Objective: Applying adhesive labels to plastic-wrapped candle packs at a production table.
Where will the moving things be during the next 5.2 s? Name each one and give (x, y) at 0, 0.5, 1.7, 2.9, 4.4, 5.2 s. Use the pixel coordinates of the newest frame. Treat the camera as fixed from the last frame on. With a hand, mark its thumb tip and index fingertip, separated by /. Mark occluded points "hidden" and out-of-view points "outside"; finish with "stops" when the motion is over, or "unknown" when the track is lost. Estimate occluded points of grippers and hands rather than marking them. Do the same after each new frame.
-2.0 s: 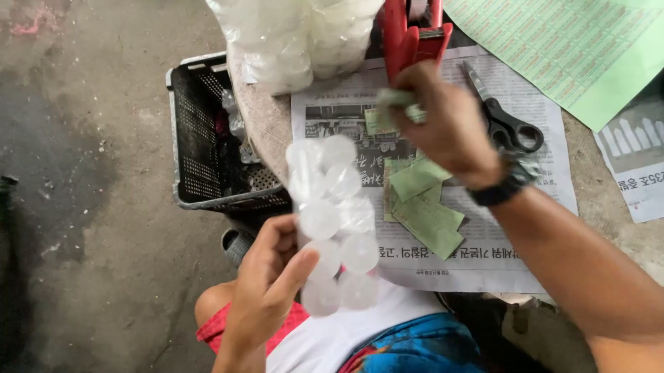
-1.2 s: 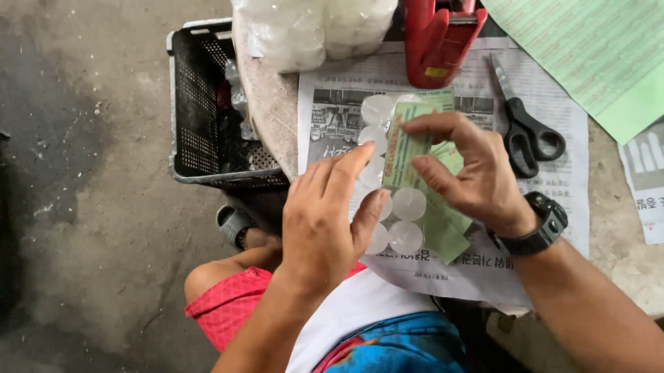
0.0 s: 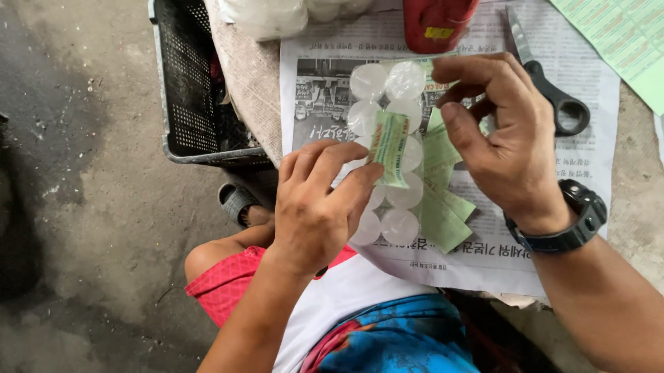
green printed paper label: (389, 148) (389, 157) (384, 168) (390, 183) (382, 156) (382, 156)
left hand: (370, 171)/(377, 170) (392, 209)/(385, 177) (428, 53)/(410, 13) outside/(476, 6) (373, 118)/(373, 121) (379, 109)/(375, 117)
right hand: (449, 104)/(441, 73) (398, 152)/(395, 120) (393, 167)/(394, 130) (397, 164)/(408, 139) (388, 168)/(406, 122) (395, 166)/(405, 119)

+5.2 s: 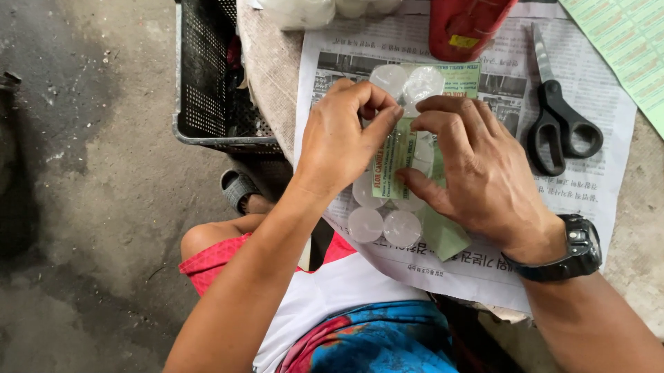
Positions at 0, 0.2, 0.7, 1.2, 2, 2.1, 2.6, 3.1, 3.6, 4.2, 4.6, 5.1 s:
left hand: (397, 111)/(391, 119) (394, 113)/(390, 115) (398, 96)/(391, 81) (402, 176)/(403, 106) outside outside/(496, 7) outside (468, 19)/(447, 42) (378, 194)/(372, 171) (379, 213)/(369, 209) (376, 210)/(367, 198) (377, 226)/(367, 219)
right hand: (405, 170)/(422, 124) (407, 170)/(407, 130) (406, 170)/(403, 136) (392, 178)/(408, 114) (412, 168)/(413, 143) (472, 106)/(462, 81) (482, 85)/(477, 40) (478, 95)/(477, 41) (436, 132)/(424, 109) (411, 161)/(403, 151) (392, 177)/(392, 177) (389, 180)/(391, 181)

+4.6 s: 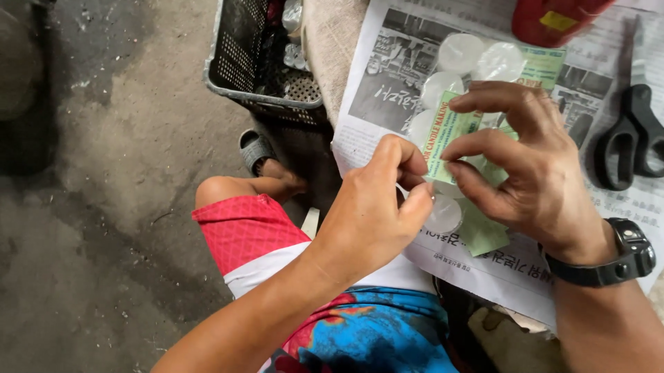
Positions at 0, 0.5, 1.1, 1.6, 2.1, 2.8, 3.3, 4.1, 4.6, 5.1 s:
strip of clear tape: hidden hidden hidden hidden hidden hidden hidden outside outside (554, 111)
left hand: (426, 188)/(418, 174) (431, 204)/(420, 195) (436, 202)/(441, 195) (443, 223)/(438, 209) (449, 282)/(455, 233) outside outside outside/(626, 7) (608, 10)/(569, 38) (532, 117)/(488, 122)
right hand: (450, 157)/(451, 157) (444, 160)/(447, 162) (455, 158)/(453, 154) (452, 153)/(456, 153) (516, 111)/(515, 95) (567, 75)/(612, 12) (548, 95)/(568, 28) (550, 89)/(556, 49) (545, 96)/(553, 50) (612, 115)/(563, 86)

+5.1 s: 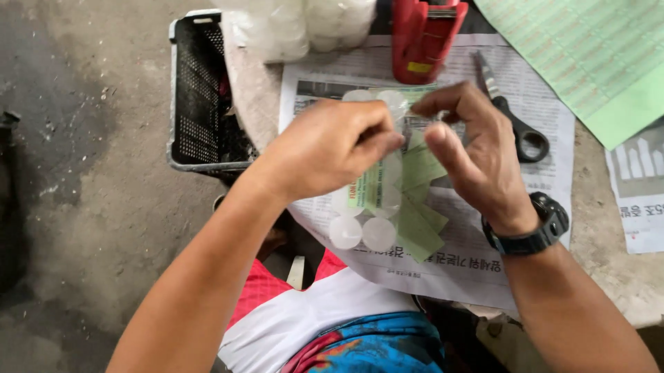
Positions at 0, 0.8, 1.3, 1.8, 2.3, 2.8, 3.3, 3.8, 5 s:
plastic-wrapped pack of white candles: (369, 171) (369, 171) (369, 171) (369, 171) (369, 171) (369, 171) (369, 171) (369, 171) (344, 155)
green printed paper label: (365, 180) (365, 180) (365, 180) (365, 180) (365, 180) (365, 180) (365, 180) (365, 180) (351, 159)
strip of clear tape: (415, 133) (377, 160) (374, 165) (375, 168) hidden hidden hidden hidden hidden
left hand: (402, 140)/(375, 150) (362, 161)/(349, 168) (356, 160)/(334, 169) (359, 163)/(330, 164) (370, 228)/(359, 154) (353, 235)/(340, 157) (346, 237)/(339, 158) (352, 230)/(347, 157) (332, 173)/(311, 139)
right hand: (431, 131)/(417, 114) (392, 156)/(397, 161) (394, 170)/(409, 176) (395, 171)/(416, 178) (411, 143)/(376, 133) (429, 188)/(401, 160) (391, 229)/(377, 165) (367, 226)/(346, 165) (397, 177)/(395, 125)

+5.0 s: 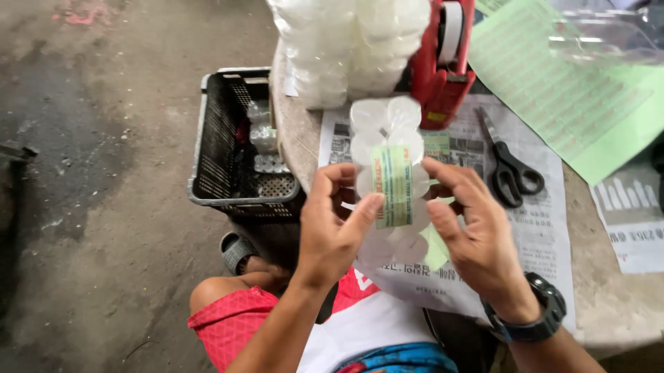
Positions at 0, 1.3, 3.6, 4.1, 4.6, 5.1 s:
plastic-wrapped pack of white candles: (389, 181) outside hidden hidden hidden hidden
green printed paper label: (392, 185) outside hidden hidden hidden hidden
plastic-wrapped pack of white candles: (271, 163) (271, 163) (300, 175) (293, 177) (242, 159) (270, 224)
left hand: (379, 196)/(357, 170) outside (285, 171)/(288, 178) (279, 169)/(280, 177) (222, 156)/(225, 161) (233, 207)/(243, 193)
right hand: (435, 199)/(428, 160) (391, 179)/(394, 145) unknown

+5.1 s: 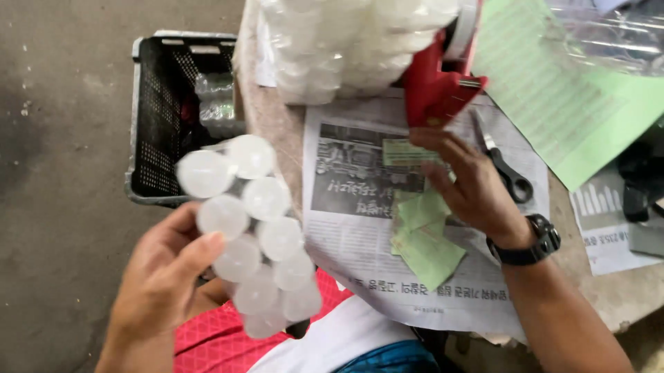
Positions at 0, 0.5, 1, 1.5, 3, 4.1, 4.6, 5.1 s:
plastic-wrapped pack of white candles: (252, 236) (344, 175) (353, 162) (359, 163) (347, 165) (349, 165) (368, 181) (366, 183)
green printed paper label: (434, 202) (434, 202) (442, 181) (457, 159) (348, 157) (351, 168) (373, 184) (371, 183)
left hand: (217, 235)/(225, 211) (334, 144)/(333, 150) (344, 158)/(329, 142) (426, 159)/(423, 144) (340, 174)/(334, 150) (350, 195)/(327, 164) (368, 216)/(358, 186) (382, 219)/(383, 194)
right hand: (424, 166)/(412, 138) (460, 184)/(462, 167) (467, 184)/(468, 172) (501, 151)/(493, 144) (396, 218)/(377, 191) (397, 217)/(382, 185) (420, 200)/(410, 187) (410, 204)/(391, 179)

